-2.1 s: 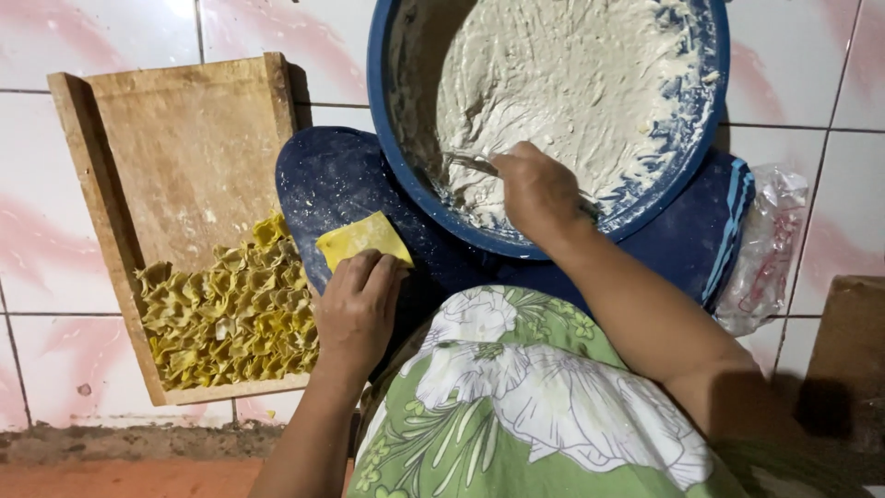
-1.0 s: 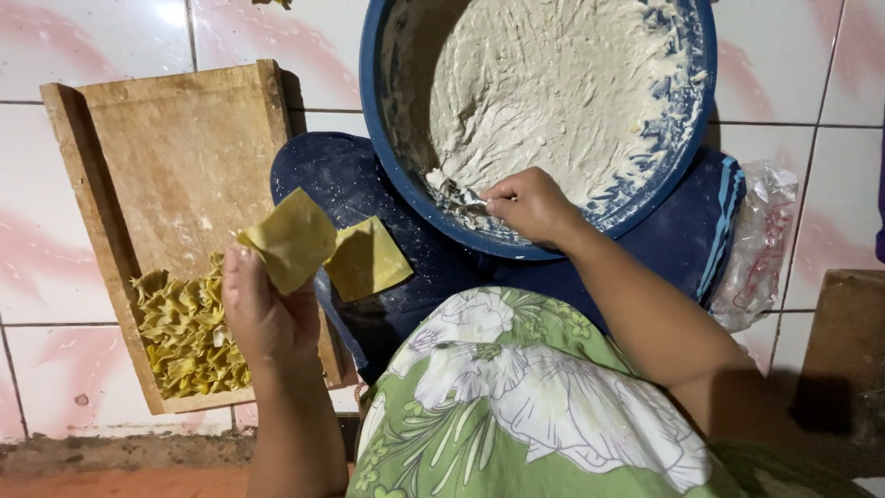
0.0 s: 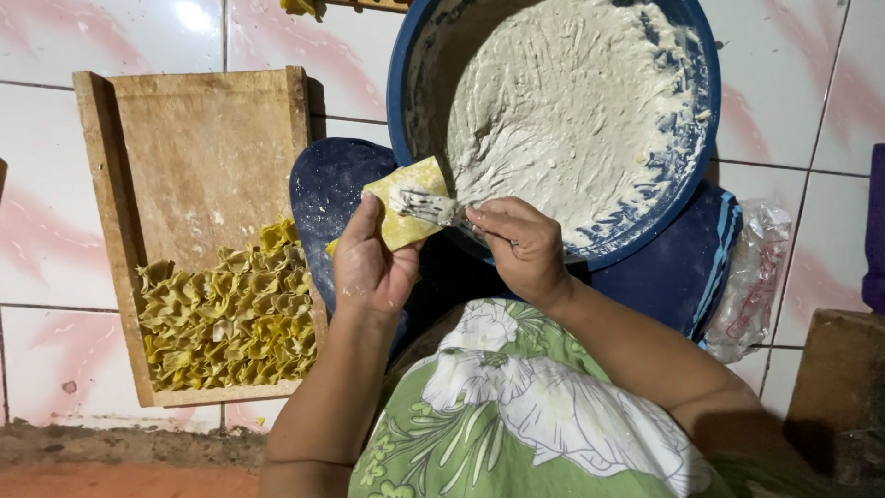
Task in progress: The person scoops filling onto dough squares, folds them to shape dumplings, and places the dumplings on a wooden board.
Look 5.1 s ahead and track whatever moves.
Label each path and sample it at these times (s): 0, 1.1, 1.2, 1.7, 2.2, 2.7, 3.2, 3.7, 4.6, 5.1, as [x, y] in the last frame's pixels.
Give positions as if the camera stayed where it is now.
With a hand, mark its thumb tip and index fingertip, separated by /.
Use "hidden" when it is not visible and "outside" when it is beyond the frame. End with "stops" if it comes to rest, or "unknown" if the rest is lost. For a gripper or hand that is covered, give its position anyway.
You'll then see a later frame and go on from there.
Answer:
metal fork: [454, 213] [503, 227] [497, 237] [511, 235] [497, 247] [492, 247] [514, 204] [511, 209] [474, 211] [498, 205]
yellow dough square: [409, 202] [454, 252] [449, 254] [460, 242] [460, 250] [462, 251] [455, 237] [464, 239] [476, 229] [366, 234]
left hand: [370, 199]/[391, 188] [440, 211]/[475, 232] [440, 213]/[473, 243] [451, 240]/[461, 216] [465, 242]/[463, 221] [461, 241]/[464, 227] [430, 241]/[440, 227] [455, 241]/[451, 223] [471, 249]/[472, 216] [374, 237]/[347, 223]
right hand: [481, 222]/[465, 207] [478, 229]/[489, 211] [469, 229]/[470, 225] [477, 223]/[478, 219] [467, 241]/[467, 231] [469, 234]/[463, 226] [499, 223]/[490, 220] [482, 224]/[481, 223] [481, 223]/[478, 225] [478, 214]/[475, 215]

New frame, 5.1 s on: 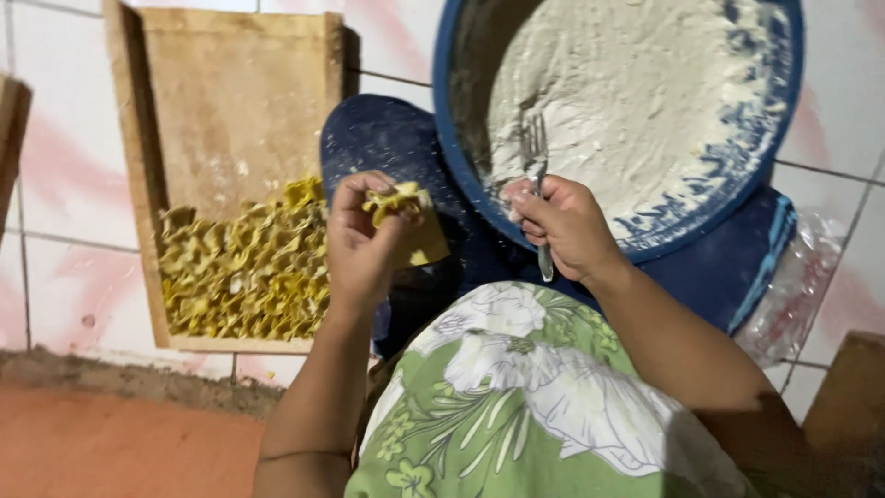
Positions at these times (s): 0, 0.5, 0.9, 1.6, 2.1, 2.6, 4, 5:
metal fork: [536, 187] [535, 184] [536, 183] [548, 172] [532, 186] [524, 198] [504, 194] [537, 201]
yellow dough square: [396, 203] [258, 191] hidden hidden hidden hidden hidden hidden
yellow dough square: hidden [407, 231] [407, 231] [403, 223] [401, 225] [386, 213] [436, 184] [434, 179]
left hand: [403, 208]/[378, 190] [263, 192]/[249, 195] [286, 194]/[272, 201] [441, 253]/[435, 243] [437, 254]/[433, 253] [370, 224]/[376, 228] [411, 173]/[432, 155] [394, 165]/[432, 151]
right hand: [514, 194]/[510, 195] [512, 191]/[509, 189] [515, 194]/[511, 190] [563, 190]/[555, 179] [559, 199]/[543, 196] [539, 207]/[532, 209] [517, 211]/[512, 195] [536, 198]/[540, 190]

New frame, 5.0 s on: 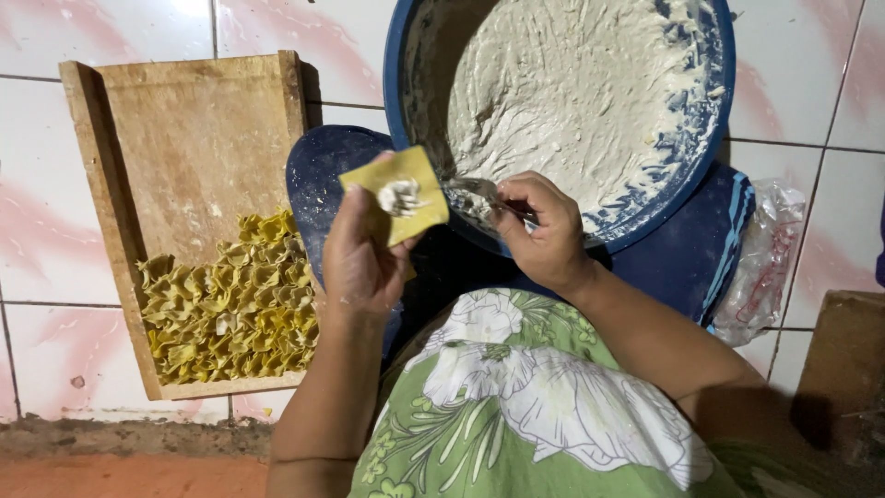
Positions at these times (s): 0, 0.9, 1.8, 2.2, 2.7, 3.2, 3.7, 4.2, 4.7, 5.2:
metal fork: [495, 205] [499, 247] [510, 248] [509, 211] [534, 144] [547, 126] [523, 129] [493, 133] [515, 134] [509, 144]
yellow dough square: [397, 195] [453, 256] [471, 243] [475, 220] [470, 172] [487, 172] [504, 144] [487, 160] [317, 178] [223, 231]
left hand: [351, 188]/[388, 169] [440, 208]/[480, 217] [477, 233]/[474, 216] [475, 211]/[484, 201] [450, 169]/[460, 159] [477, 164]/[475, 152] [493, 164]/[499, 128] [482, 177]/[474, 127] [324, 187]/[301, 161] [223, 235]/[214, 243]
right hand: [494, 202]/[496, 194] [479, 231]/[473, 225] [481, 238]/[477, 227] [488, 207]/[489, 212] [513, 161]/[499, 180] [513, 151]/[507, 155] [505, 162]/[500, 142] [498, 164]/[492, 157] [496, 164]/[494, 157] [489, 176]/[487, 167]

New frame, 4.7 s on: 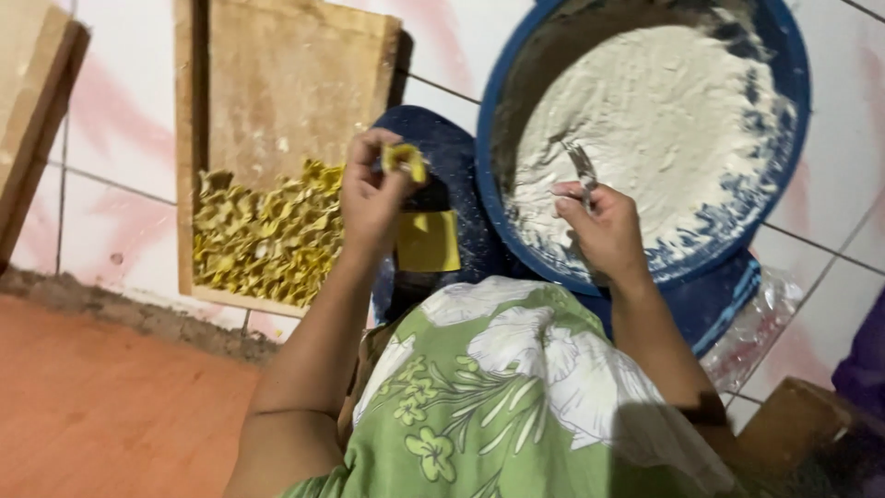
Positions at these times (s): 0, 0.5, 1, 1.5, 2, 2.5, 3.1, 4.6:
metal fork: [585, 174] [578, 183] [580, 184] [558, 195] [542, 158] [535, 187] [531, 185] [538, 187]
yellow dough square: [404, 162] [281, 162] [296, 172] hidden hidden hidden hidden hidden
yellow dough square: [429, 241] [429, 241] [429, 241] [424, 234] [424, 237] [406, 200] [429, 196] [458, 162]
left hand: [407, 171]/[395, 142] [280, 166]/[270, 172] [294, 177]/[284, 172] [449, 268]/[447, 257] [436, 255]/[436, 247] [374, 165]/[391, 181] [418, 181]/[416, 200] [420, 146]/[445, 144]
right hand: [560, 195]/[559, 186] [551, 205]/[551, 195] [561, 205]/[561, 188] [571, 214]/[565, 203] [559, 186]/[551, 173] [553, 206]/[544, 202] [543, 196]/[535, 190] [556, 211]/[548, 197]

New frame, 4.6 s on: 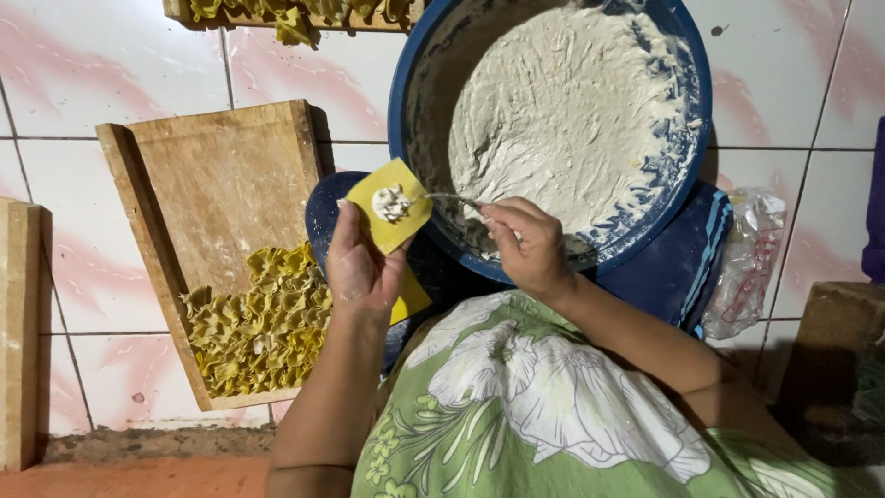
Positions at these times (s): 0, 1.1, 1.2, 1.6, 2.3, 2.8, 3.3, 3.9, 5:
metal fork: [465, 203] [489, 236] [489, 239] [486, 237] [536, 255] [520, 246] [513, 246] [457, 220] [490, 234]
yellow dough square: [390, 205] [350, 218] [353, 216] [347, 218] [344, 218] [354, 208] [366, 214] [425, 208] [459, 253]
left hand: [342, 208]/[367, 196] [313, 221]/[335, 210] [316, 218]/[338, 206] [307, 223]/[331, 212] [305, 221]/[328, 210] [319, 209]/[344, 200] [327, 217]/[351, 208] [384, 207]/[409, 197] [436, 235]/[473, 265]
right hand: [490, 218]/[477, 209] [513, 245]/[505, 247] [505, 248]/[499, 249] [501, 251]/[486, 246] [555, 257]/[548, 257] [537, 243]/[527, 247] [529, 251]/[526, 249] [484, 232]/[468, 217] [472, 247]/[484, 216]

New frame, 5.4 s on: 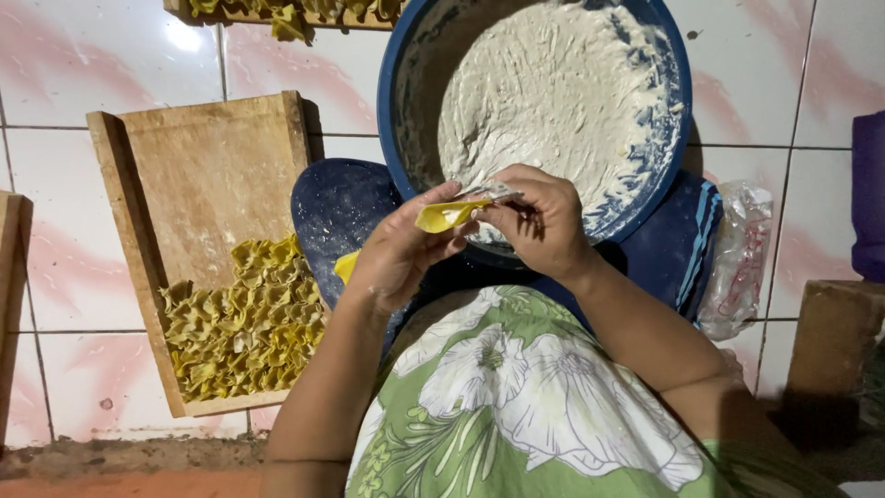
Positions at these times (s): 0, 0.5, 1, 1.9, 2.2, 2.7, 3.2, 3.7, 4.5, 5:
metal fork: [498, 195] [482, 236] [484, 242] [502, 192] [502, 201] [476, 206] [452, 207] [504, 215] [503, 194] [504, 195]
yellow dough square: [448, 216] [451, 241] [453, 243] [455, 236] [458, 237] [467, 224] [466, 225] [370, 239] [224, 258] hidden
left hand: [432, 208]/[455, 188] [450, 233]/[452, 218] [452, 234]/[454, 220] [435, 233]/[441, 222] [444, 236]/[443, 223] [453, 239]/[458, 212] [462, 239]/[457, 207] [378, 238]/[362, 233] [225, 263]/[219, 264] [243, 273]/[241, 272]
right hand: [476, 205]/[484, 201] [457, 238]/[463, 224] [460, 236]/[460, 224] [475, 216]/[479, 219] [476, 217]/[474, 218] [469, 235]/[473, 222] [473, 221]/[468, 225] [488, 212]/[483, 205] [493, 206]/[486, 196] [490, 207]/[482, 197]

